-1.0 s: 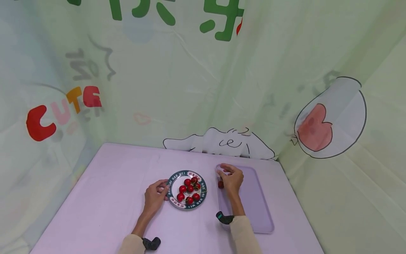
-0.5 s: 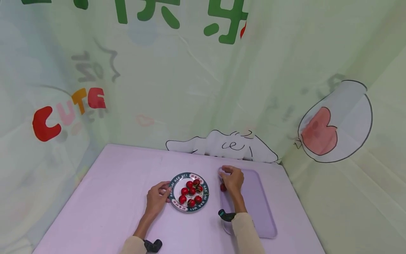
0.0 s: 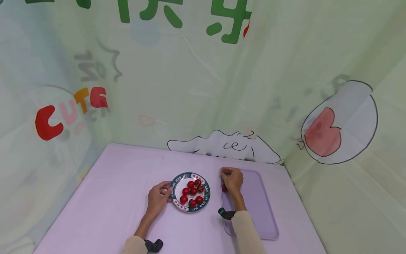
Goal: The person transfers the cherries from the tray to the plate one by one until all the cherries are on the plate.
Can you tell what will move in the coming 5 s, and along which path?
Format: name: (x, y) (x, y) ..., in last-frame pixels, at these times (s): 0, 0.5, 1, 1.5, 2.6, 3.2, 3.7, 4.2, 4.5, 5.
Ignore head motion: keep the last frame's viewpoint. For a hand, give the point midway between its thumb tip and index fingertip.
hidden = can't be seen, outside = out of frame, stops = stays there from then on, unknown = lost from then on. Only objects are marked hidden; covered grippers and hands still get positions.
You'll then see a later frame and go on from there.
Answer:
dark red cherry: hidden hidden (227, 181) (227, 177) (223, 180) (218, 180) (213, 181) (207, 183) (204, 185) (201, 186)
right hand: (231, 170) (231, 171) (236, 169) (241, 169) (241, 173) (237, 173) (232, 173) (226, 175) (223, 177) (220, 178)

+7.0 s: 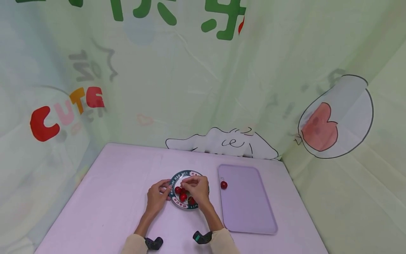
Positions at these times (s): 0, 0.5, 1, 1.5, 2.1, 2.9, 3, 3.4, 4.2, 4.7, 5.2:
right hand: (192, 181) (191, 183) (194, 182) (199, 179) (223, 170) (234, 173) (234, 174) (233, 175) (232, 176) (232, 176) (234, 173)

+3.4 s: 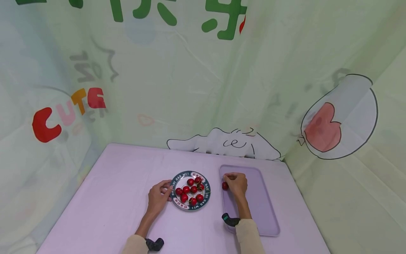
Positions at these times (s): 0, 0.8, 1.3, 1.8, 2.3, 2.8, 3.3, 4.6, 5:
dark red cherry: (225, 186) (225, 186) (226, 186) (226, 184) (226, 181) (223, 181) (216, 179) (195, 177) (189, 179)
right hand: (234, 176) (233, 176) (234, 177) (236, 173) (237, 171) (235, 171) (229, 168) (209, 167) (204, 168)

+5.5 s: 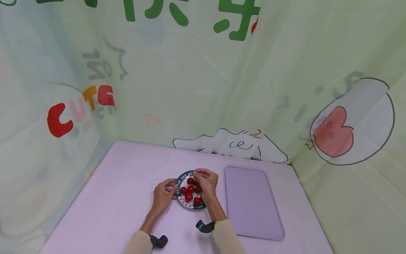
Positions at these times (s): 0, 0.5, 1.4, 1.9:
right hand: (204, 171) (201, 172) (217, 170) (231, 172)

